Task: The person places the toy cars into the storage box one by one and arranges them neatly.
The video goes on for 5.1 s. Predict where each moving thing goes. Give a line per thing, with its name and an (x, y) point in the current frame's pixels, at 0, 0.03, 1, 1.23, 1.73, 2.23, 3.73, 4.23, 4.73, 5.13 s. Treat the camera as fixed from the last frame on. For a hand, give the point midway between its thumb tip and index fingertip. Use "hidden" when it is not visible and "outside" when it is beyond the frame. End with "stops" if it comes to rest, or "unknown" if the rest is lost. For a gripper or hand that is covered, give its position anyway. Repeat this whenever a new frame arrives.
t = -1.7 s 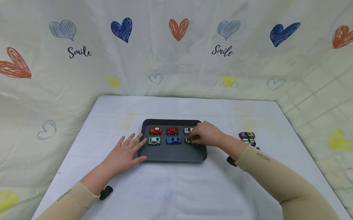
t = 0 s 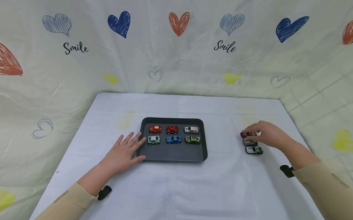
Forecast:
purple and yellow toy car: (249, 134) (249, 134) (248, 134) (248, 134) (246, 130) (235, 127) (164, 142) (157, 151) stops
right hand: (250, 137) (251, 137) (252, 135) (252, 135) (249, 132) (239, 129) (166, 143) (157, 152) stops

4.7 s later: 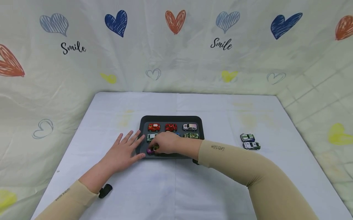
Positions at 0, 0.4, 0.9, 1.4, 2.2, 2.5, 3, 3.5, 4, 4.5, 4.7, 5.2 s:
white and green striped toy car: (248, 137) (248, 137) (248, 137) (248, 137) (248, 137) (248, 137) (248, 137) (247, 137) (247, 136) (241, 130) (236, 129) (215, 128)
right hand: (156, 151) (156, 150) (156, 150) (162, 143) (213, 133) (237, 135) (251, 137) (251, 138) (249, 137) (244, 131) (239, 130) (218, 129)

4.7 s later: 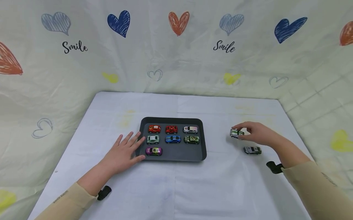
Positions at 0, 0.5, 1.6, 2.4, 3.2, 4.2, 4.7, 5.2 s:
white and green striped toy car: (237, 133) (216, 131) (177, 146) (176, 150) stops
right hand: (240, 134) (219, 132) (179, 147) (177, 152) (176, 153) (189, 140) (214, 143) (237, 146)

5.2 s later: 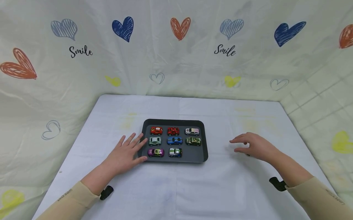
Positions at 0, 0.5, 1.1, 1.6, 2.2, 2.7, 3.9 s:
white and black toy police car: (254, 152) (254, 152) (255, 152) (253, 152) (244, 146) (226, 141) (195, 150)
right hand: (238, 148) (255, 153) (259, 156) (258, 155) (249, 149) (230, 144) (198, 152)

